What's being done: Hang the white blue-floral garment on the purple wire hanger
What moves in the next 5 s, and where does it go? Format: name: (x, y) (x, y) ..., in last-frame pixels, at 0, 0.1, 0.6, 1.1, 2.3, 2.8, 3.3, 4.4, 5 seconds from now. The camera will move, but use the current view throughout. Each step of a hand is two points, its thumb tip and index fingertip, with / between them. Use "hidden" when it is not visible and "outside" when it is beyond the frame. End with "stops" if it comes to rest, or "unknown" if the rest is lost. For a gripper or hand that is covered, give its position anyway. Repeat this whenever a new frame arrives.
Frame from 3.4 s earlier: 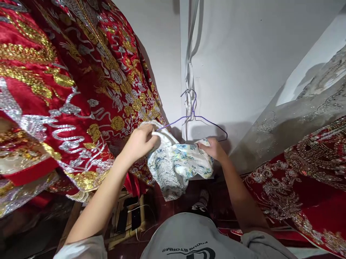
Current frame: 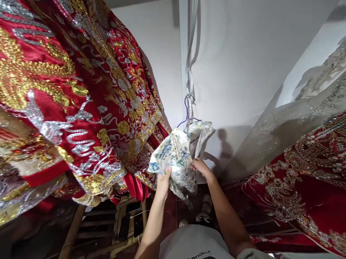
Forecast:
white blue-floral garment: (180, 155) (178, 154) (190, 152) (190, 152) (186, 149) (195, 171) (195, 184) (191, 163) (189, 167)
purple wire hanger: (189, 121) (188, 124) (188, 124) (188, 124) (188, 124) (188, 124) (188, 124) (194, 127) (194, 126)
left hand: (171, 165)/(169, 161) (163, 167)/(160, 165) (191, 170)/(192, 169) (193, 171)/(195, 173) (149, 151)/(149, 144) (184, 157)/(186, 161) (192, 179)/(195, 181) (164, 161)/(156, 163) (150, 156)/(153, 154)

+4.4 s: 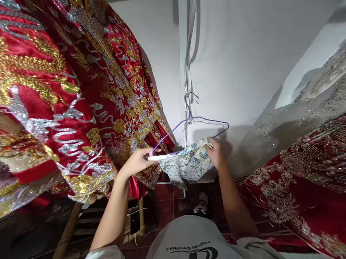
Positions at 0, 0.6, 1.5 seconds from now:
white blue-floral garment: (187, 163) (185, 166) (193, 157)
left hand: (160, 160)/(152, 162) (146, 154)/(149, 153) (163, 134)/(167, 133)
right hand: (204, 144)/(202, 140) (203, 145)/(200, 143) (221, 137)/(228, 124)

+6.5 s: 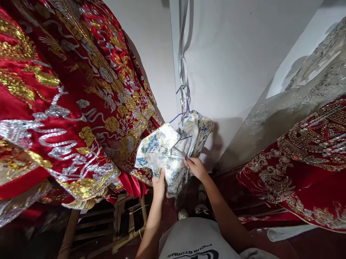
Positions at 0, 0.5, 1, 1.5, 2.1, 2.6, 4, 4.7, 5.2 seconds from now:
white blue-floral garment: (176, 151) (181, 147) (178, 146) (187, 142) (187, 146) (187, 147) (200, 177) (187, 163) (185, 155)
purple wire hanger: (184, 119) (184, 119) (184, 119) (184, 119) (184, 119) (184, 119) (184, 119) (184, 119) (192, 117)
left hand: (163, 170)/(160, 165) (167, 173)/(168, 173) (183, 170)/(181, 167) (186, 167)/(187, 170) (190, 168)/(191, 171) (186, 128)/(188, 126) (196, 167)/(199, 166) (155, 161)/(156, 162) (161, 128)/(167, 124)
right hand: (185, 158)/(187, 166) (186, 147)/(191, 154) (185, 159)/(188, 169) (188, 164)/(189, 172) (191, 117)/(190, 126) (191, 126)/(190, 134) (197, 163)/(199, 159) (200, 135)/(199, 135) (203, 149)/(199, 136)

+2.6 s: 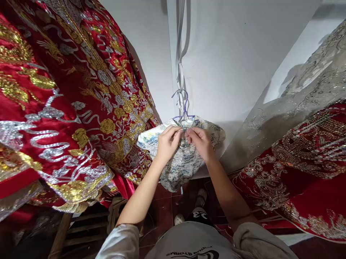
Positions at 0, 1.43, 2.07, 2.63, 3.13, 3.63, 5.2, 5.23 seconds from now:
white blue-floral garment: (182, 151) (195, 182) (183, 167) (181, 159) (195, 157) (187, 160) (177, 158) (177, 158)
left hand: (182, 132)/(184, 130) (191, 171)/(195, 170) (151, 164)/(152, 165) (158, 131)/(164, 127) (151, 127)/(150, 121) (143, 139)/(144, 137) (158, 170)/(164, 163) (158, 171)/(164, 165)
right hand: (187, 130)/(185, 138) (192, 167)/(194, 163) (196, 139)/(196, 139) (199, 153)/(196, 140) unknown

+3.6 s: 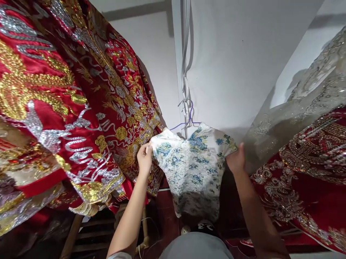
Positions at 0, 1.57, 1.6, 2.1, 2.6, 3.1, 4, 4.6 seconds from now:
white blue-floral garment: (194, 164) (183, 162) (183, 162) (174, 161) (178, 159) (197, 154) (184, 151) (192, 157)
left hand: (151, 144)/(152, 143) (166, 174)/(170, 167) (166, 175)/(170, 169) (178, 187)/(176, 182) (163, 178)/(159, 175) (195, 187)/(194, 190) (172, 130)/(172, 130) (177, 167)/(175, 166)
right hand: (238, 139)/(225, 138) (230, 166)/(222, 174) (227, 165)/(221, 175) (188, 173)/(193, 181) (193, 182)/(198, 189) (192, 164)/(193, 169) (188, 145)/(189, 152) (194, 174)/(198, 180)

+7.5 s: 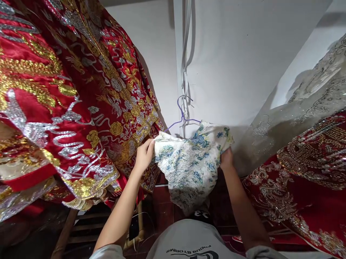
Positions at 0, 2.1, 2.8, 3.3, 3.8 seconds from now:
white blue-floral garment: (191, 162) (176, 156) (183, 154) (193, 152) (188, 154)
right hand: (228, 139)/(217, 140) (190, 165)/(190, 176) (189, 173)/(188, 184) (190, 150)/(191, 157) (191, 144)/(189, 155)

